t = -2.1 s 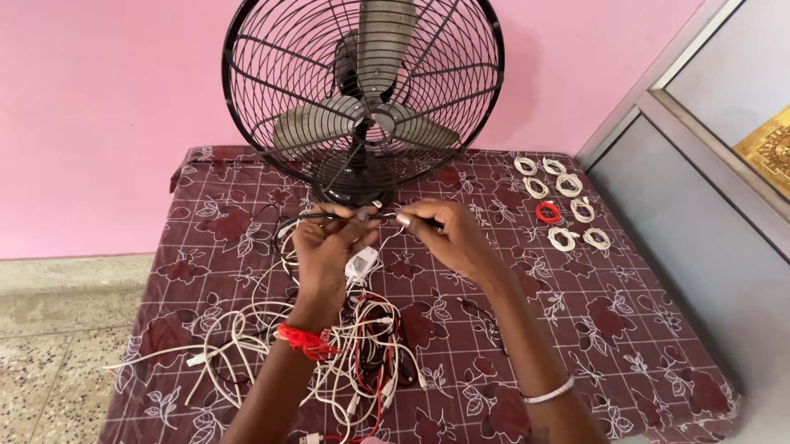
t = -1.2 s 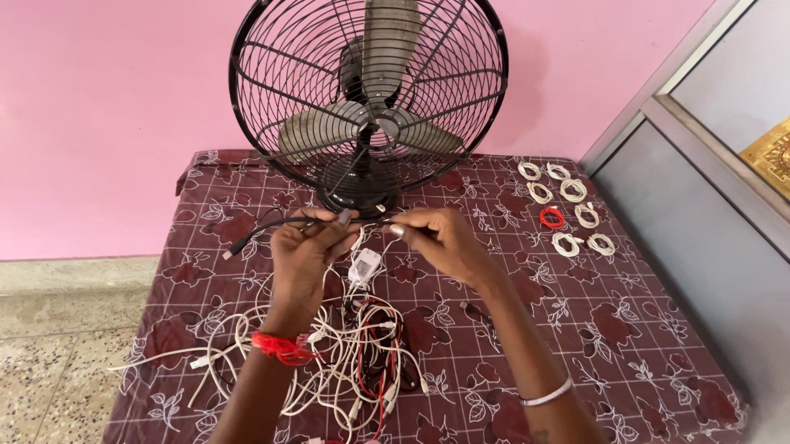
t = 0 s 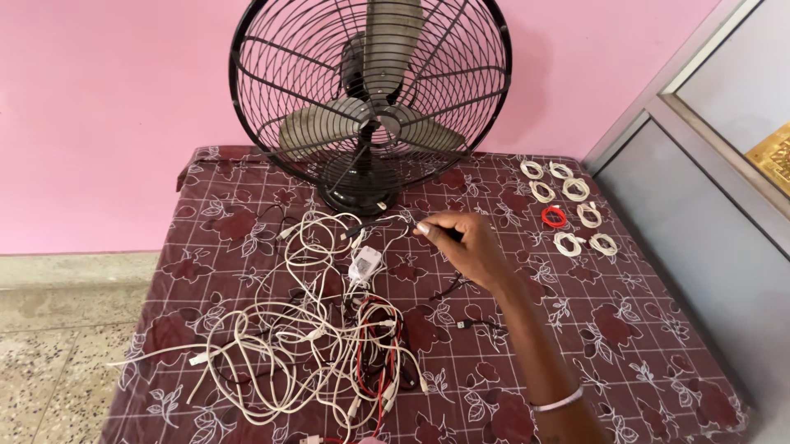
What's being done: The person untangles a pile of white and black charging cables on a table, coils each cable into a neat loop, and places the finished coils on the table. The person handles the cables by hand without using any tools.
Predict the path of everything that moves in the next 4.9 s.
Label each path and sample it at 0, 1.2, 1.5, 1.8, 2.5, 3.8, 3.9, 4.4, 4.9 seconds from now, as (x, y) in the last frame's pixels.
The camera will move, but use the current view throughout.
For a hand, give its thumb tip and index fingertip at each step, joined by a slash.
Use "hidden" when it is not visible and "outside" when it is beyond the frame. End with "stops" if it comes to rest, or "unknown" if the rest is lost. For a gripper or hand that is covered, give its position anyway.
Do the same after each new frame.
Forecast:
black USB charging cable: (413, 226) (389, 204) (394, 214) (389, 219) (426, 238) (402, 249) (396, 258) (375, 219) (374, 222)
left hand: (308, 211)/(310, 205) (357, 213)/(355, 231) (331, 216)/(337, 212) (334, 215)/(339, 208) (339, 203)/(357, 217) (193, 229)/(207, 228) (253, 231)/(269, 224) (306, 195)/(317, 199) (379, 232)/(385, 221)
right hand: (428, 233)/(420, 233) (407, 207)/(402, 209) (412, 220)/(408, 219) (400, 233)/(395, 229) (466, 246)/(458, 241) (494, 246)/(491, 243) (467, 244)/(462, 242) (417, 219)/(410, 224) (406, 217)/(401, 217)

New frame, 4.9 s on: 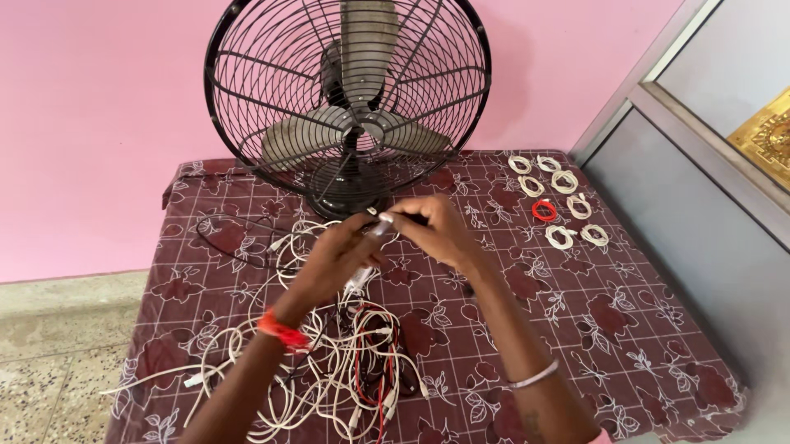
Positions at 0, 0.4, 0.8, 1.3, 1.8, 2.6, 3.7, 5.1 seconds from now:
black USB charging cable: (358, 229) (350, 218) (370, 226) (410, 207) (355, 236) (418, 193) (430, 180) (406, 207)
left hand: (363, 239)/(370, 227) (292, 181)/(307, 209) (352, 212)/(349, 216) (386, 245)/(386, 268) (332, 201)/(320, 227) (390, 258)/(390, 267) (378, 274)/(393, 280) (365, 267)/(367, 271)
right hand: (389, 222)/(384, 223) (407, 260)/(389, 251) (392, 251)/(366, 233) (422, 186)/(423, 159) (373, 264)/(354, 234) (417, 182)/(426, 141) (417, 193)/(427, 153) (383, 221)/(388, 177)

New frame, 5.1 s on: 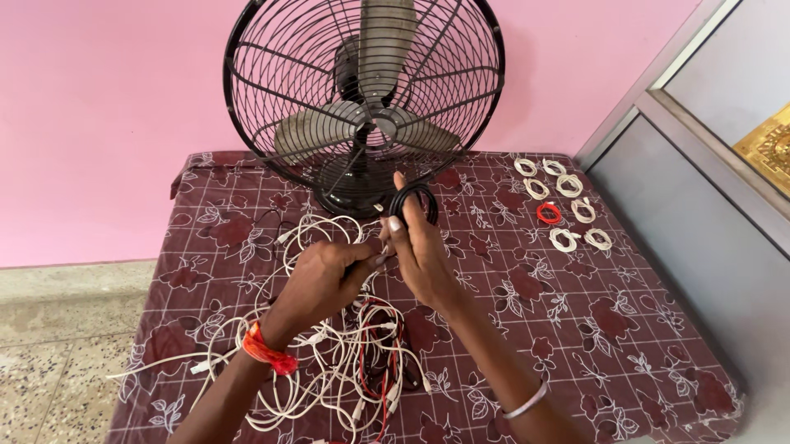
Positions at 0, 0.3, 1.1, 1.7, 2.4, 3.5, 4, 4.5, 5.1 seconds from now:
black USB charging cable: (415, 205) (383, 230) (389, 267) (394, 293) (403, 284) (371, 244) (361, 233) (332, 231) (330, 225)
left hand: (371, 262)/(374, 267) (356, 255)/(355, 252) (372, 252)/(381, 257) (379, 277)/(386, 294) (378, 258)/(403, 281) (334, 233)/(357, 242) (331, 220)/(350, 231) (298, 213)/(309, 222) (296, 214)/(308, 223)
right hand: (391, 217)/(398, 174) (374, 258)/(358, 237) (391, 238)/(384, 257) (375, 256)/(376, 272) (396, 261)/(385, 258) (394, 236)/(391, 221) (338, 307)/(336, 303) (444, 231)/(432, 222) (397, 263)/(391, 248)

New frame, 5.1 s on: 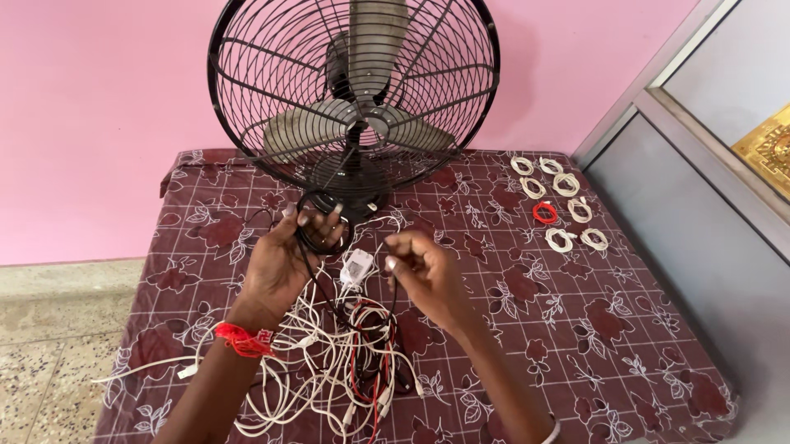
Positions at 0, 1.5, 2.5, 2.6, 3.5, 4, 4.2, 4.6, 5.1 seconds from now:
black USB charging cable: (325, 224) (364, 245) (300, 196) (291, 191) (348, 240) (364, 254) (367, 257) (370, 256) (364, 269)
left hand: (290, 212)/(302, 223) (340, 238)/(348, 245) (268, 184)/(280, 191) (263, 180)/(277, 184) (321, 215)/(331, 227) (340, 229)/(347, 244) (347, 235)/(356, 249) (346, 227)/(351, 254) (340, 241)/(339, 263)
right hand: (393, 264)/(387, 248) (375, 243)/(372, 235) (382, 345)/(392, 360) (373, 374)/(385, 388) (377, 251)/(382, 236) (386, 251)/(401, 218) (376, 248)/(371, 229) (394, 232)/(386, 211) (489, 201)/(483, 198)

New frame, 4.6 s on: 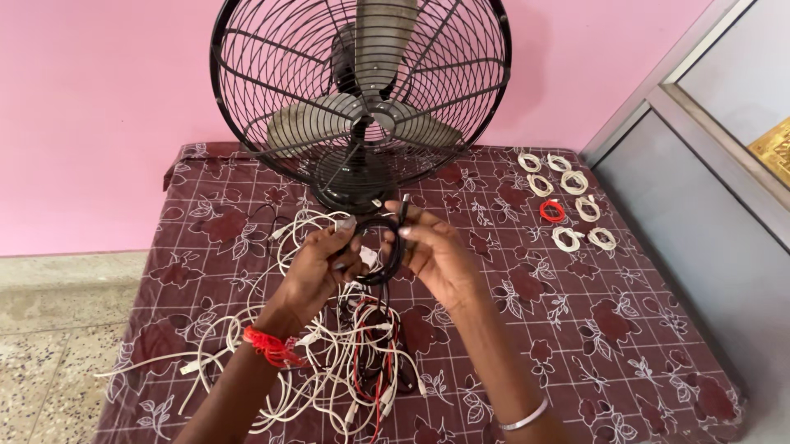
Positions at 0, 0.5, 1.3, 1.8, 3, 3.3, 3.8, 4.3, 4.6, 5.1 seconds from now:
black USB charging cable: (374, 250) (367, 264) (356, 260) (354, 249) (376, 254) (374, 257) (374, 259) (375, 258) (368, 266) (381, 261)
left hand: (349, 221)/(355, 248) (343, 235)/(342, 257) (339, 237)/(345, 255) (330, 225)/(334, 240) (353, 232)/(366, 252) (357, 240)/(352, 247) (363, 242)/(354, 256) (355, 232)/(358, 253) (359, 214)/(365, 243) (332, 215)/(356, 259)
right hand: (398, 227)/(390, 205) (496, 196)/(490, 193) (394, 223)/(383, 218) (369, 271)/(368, 271) (387, 255)/(393, 244) (385, 257)/(387, 253) (385, 253)/(384, 247) (383, 251)/(379, 247) (374, 256)/(368, 242) (386, 252)/(380, 240)

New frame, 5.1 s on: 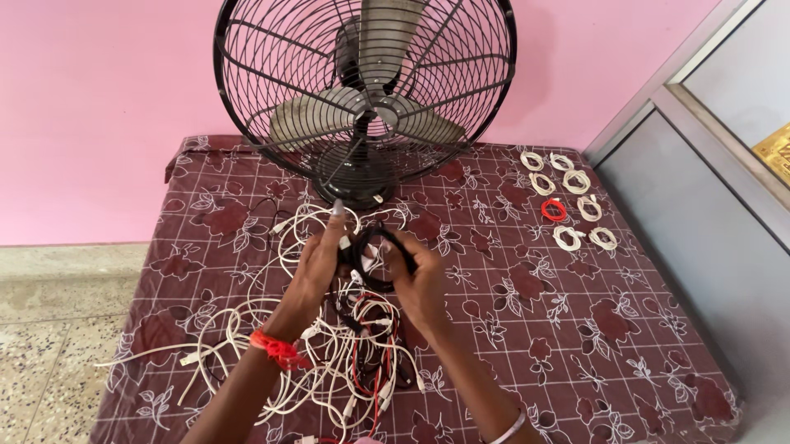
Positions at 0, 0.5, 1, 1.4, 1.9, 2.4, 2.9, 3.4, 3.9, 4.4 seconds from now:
black USB charging cable: (381, 259) (394, 248) (386, 252) (379, 246) (379, 244) (383, 245) (384, 246) (372, 225) (370, 228) (366, 234)
left hand: (333, 212)/(356, 257) (355, 252)/(368, 254) (354, 247)/(351, 255) (341, 237)/(339, 242) (341, 240)/(347, 244) (349, 233)/(355, 241) (354, 244)/(364, 253) (340, 229)/(340, 230) (338, 228)/(352, 225) (337, 233)/(347, 237)
right hand: (386, 250)/(381, 238) (401, 240)/(395, 227) (397, 243)/(392, 225) (401, 240)/(393, 224) (410, 256)/(402, 218) (412, 256)/(410, 223) (417, 252)/(408, 223) (331, 308)/(324, 304) (336, 325)/(328, 326) (402, 242)/(404, 226)

